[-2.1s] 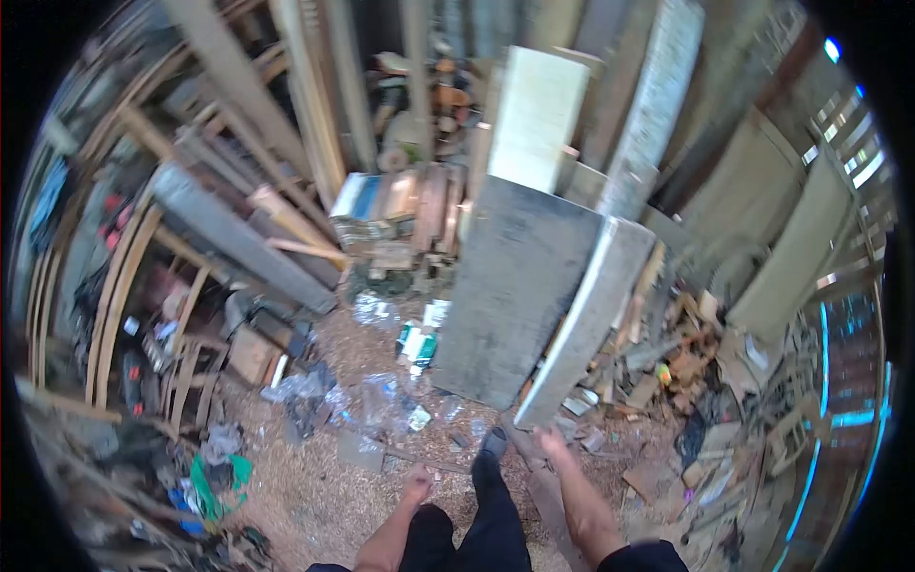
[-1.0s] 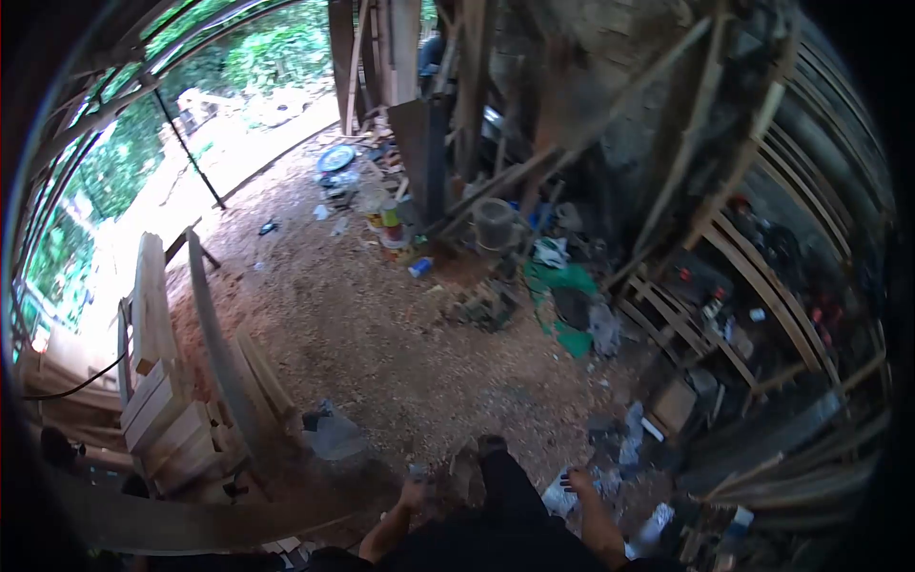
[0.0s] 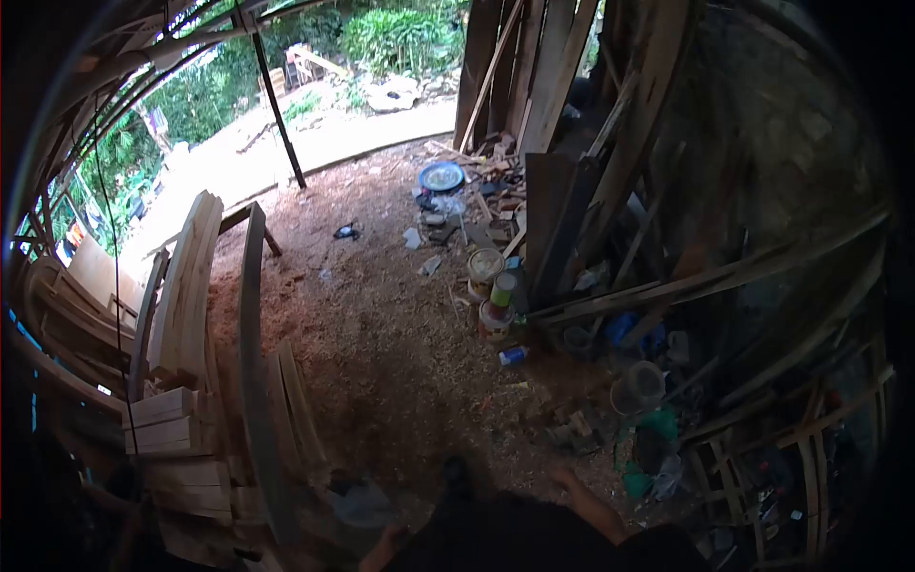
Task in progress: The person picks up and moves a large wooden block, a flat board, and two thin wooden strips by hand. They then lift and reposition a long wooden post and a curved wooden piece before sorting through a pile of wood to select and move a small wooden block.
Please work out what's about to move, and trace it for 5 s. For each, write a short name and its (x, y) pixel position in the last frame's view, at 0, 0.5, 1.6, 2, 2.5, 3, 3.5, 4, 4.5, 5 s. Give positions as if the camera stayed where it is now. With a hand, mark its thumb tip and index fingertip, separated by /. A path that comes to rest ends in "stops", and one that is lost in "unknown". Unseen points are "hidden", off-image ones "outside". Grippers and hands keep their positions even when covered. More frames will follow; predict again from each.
large notched gray wooden block: (563, 232) (563, 232) (563, 232) (563, 232) (563, 232) (563, 232) (563, 232) (563, 232) (576, 215) (576, 233)
left hand: (407, 522)/(406, 522) (387, 399)/(389, 401) (352, 246)/(351, 252) (379, 207)/(380, 212) (431, 168)/(430, 172) (496, 143)/(497, 147) (542, 129)/(544, 131) (576, 151)/(577, 153) (586, 160)/(583, 158) (582, 156)/(582, 152)
right hand: (547, 472)/(547, 471) (485, 398)/(487, 401) (452, 290)/(455, 293) (443, 237)/(443, 241) (471, 219)/(481, 221) (506, 183)/(518, 193) (538, 140)/(552, 153) (582, 150)/(587, 161) (599, 166)/(600, 173) (600, 179)/(596, 189)

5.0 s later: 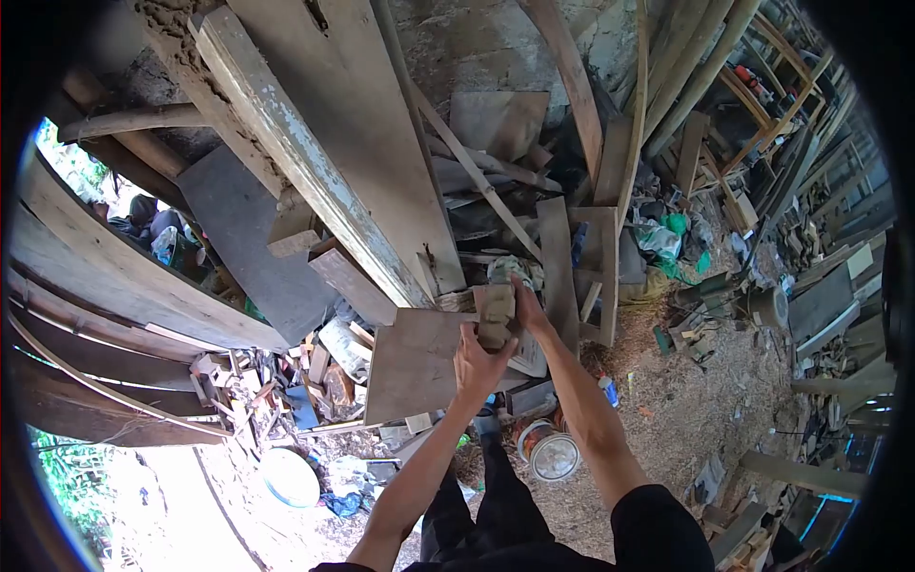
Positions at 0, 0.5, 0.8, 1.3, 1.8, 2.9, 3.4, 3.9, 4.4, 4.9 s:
large notched gray wooden block: (495, 316) (478, 364) (499, 345) (483, 277) (421, 259) (717, 475) (741, 529) (777, 487) (816, 376) (832, 338)
left hand: (510, 337)/(476, 326) (488, 393)/(454, 378) (499, 408)/(462, 377) (437, 469)/(387, 417) outside outside unknown
right hand: (516, 279)/(505, 287) (479, 341)/(477, 337) (512, 337)/(495, 344) (551, 365)/(504, 349) outside/(394, 539) outside unknown

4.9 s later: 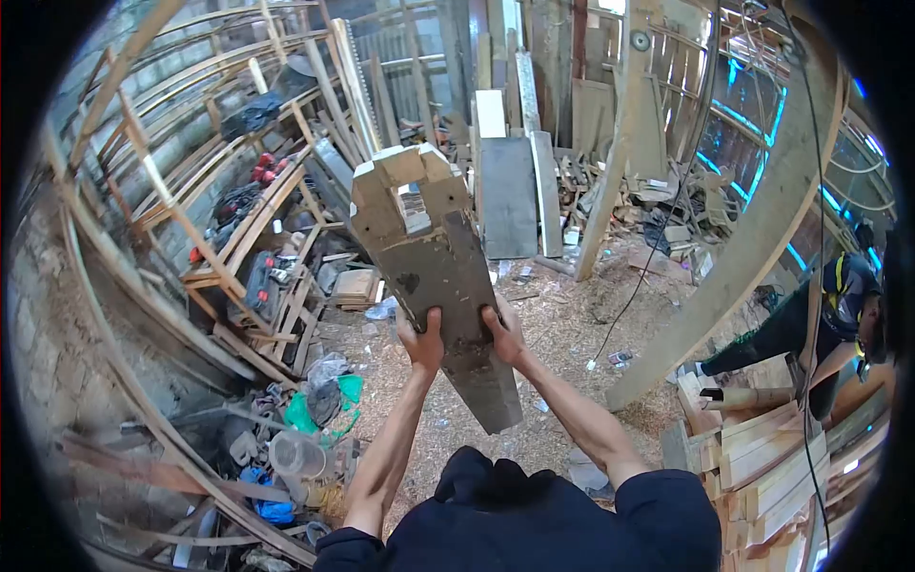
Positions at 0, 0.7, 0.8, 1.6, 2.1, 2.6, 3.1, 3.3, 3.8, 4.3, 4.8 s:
large notched gray wooden block: (446, 290) (506, 189) (507, 183) (514, 153) (521, 165) (527, 181) (524, 183) (525, 182) (522, 188) stops
left hand: (437, 310)/(418, 296) (493, 162)/(483, 160) (496, 155)/(484, 152) (518, 124)/(509, 123) (518, 135)/(512, 133) (524, 152)/(519, 149) (524, 153)/(518, 153) (524, 153)/(518, 155) (521, 166)/(517, 170) (526, 212)/(527, 218) (495, 228)/(495, 233)
right hand: (486, 312)/(483, 305) (521, 173)/(520, 178) (521, 163)/(523, 168) (534, 124)/(533, 132) (529, 140)/(532, 143) (535, 155)/(537, 158) (532, 160)/(535, 166) (532, 160)/(535, 166) (529, 171)/(532, 169) (555, 201)/(556, 206) (533, 203)/(529, 203)

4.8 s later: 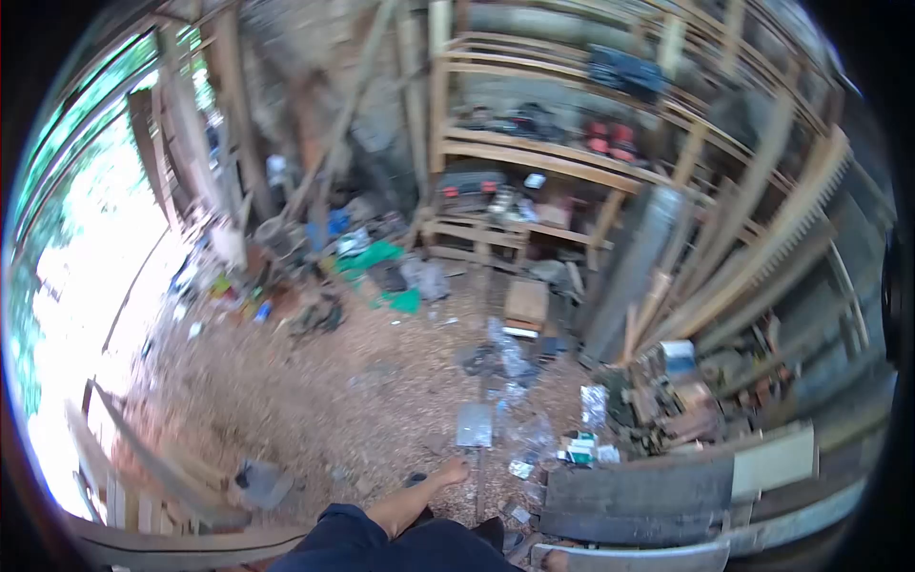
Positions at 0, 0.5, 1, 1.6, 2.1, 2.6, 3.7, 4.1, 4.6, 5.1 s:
left hand: (468, 466)/(468, 466) (290, 462)/(294, 465) (287, 483)/(291, 489) (200, 371)/(204, 373) (182, 392)/(186, 394) (156, 360)/(159, 363) (145, 280)/(147, 283) (158, 269)/(159, 270) (206, 229)/(210, 224) (212, 234)/(214, 233)
right hand: (552, 542)/(558, 536) (432, 418)/(435, 414) (362, 403)/(366, 409) (244, 318)/(247, 322) (261, 332)/(263, 337) (191, 307)/(194, 311) (180, 269)/(182, 271) (196, 247)/(199, 248) (224, 228)/(230, 220) (223, 236)/(225, 235)

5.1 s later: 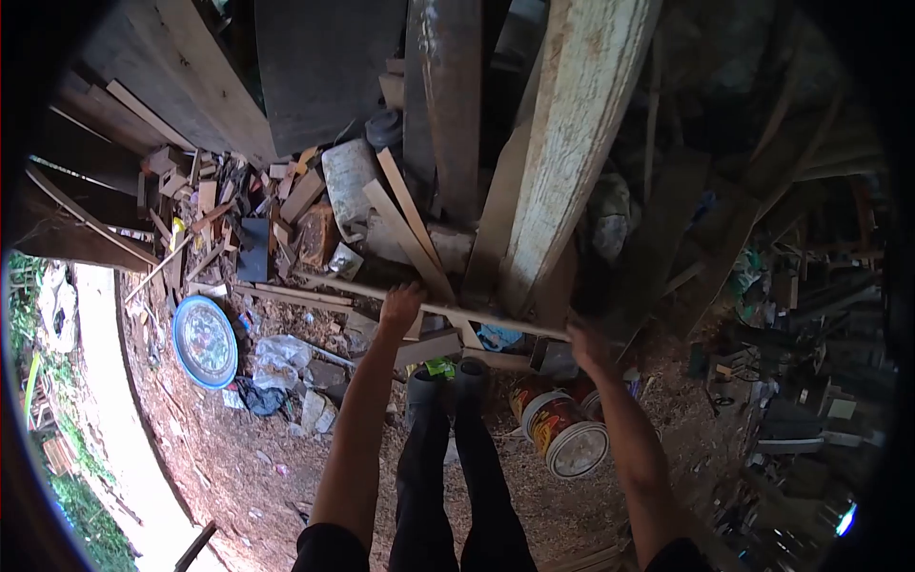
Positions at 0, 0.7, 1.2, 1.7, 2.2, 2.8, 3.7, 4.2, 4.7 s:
flat brown wooden board: (450, 310) (566, 342) (796, 418) (771, 548) outside (772, 546) (828, 449) (830, 444) (826, 439)
left hand: (420, 304)/(423, 296) (531, 489)/(496, 462) unknown
right hand: (571, 337)/(570, 327) (816, 470)/(823, 462) outside outside outside outside (811, 510)/(811, 508) (818, 490)/(817, 490) (820, 480)/(821, 480)

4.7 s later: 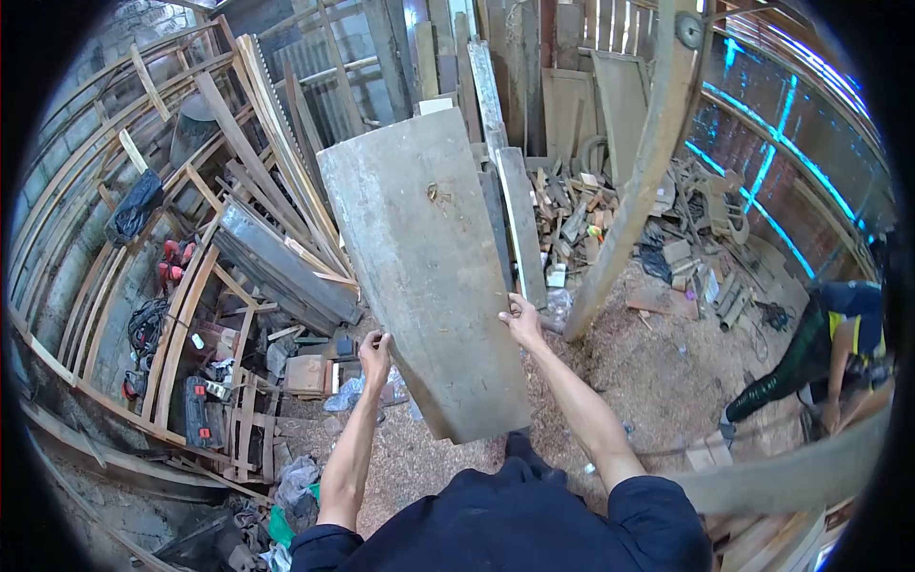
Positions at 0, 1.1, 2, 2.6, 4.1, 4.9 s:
flat brown wooden board: (433, 280) (454, 156) (477, 192) (471, 210) (455, 230) hidden
left hand: (387, 335)/(384, 335) (424, 198)/(424, 204) (452, 224)/(450, 224) (448, 234)/(446, 236) (451, 366)/(455, 370) (532, 524)/(528, 523)
right hand: (501, 315)/(505, 297) (505, 184)/(505, 188) (512, 213)/(510, 209) (499, 227)/(502, 228) (499, 285)/(502, 288) (405, 467)/(407, 467)

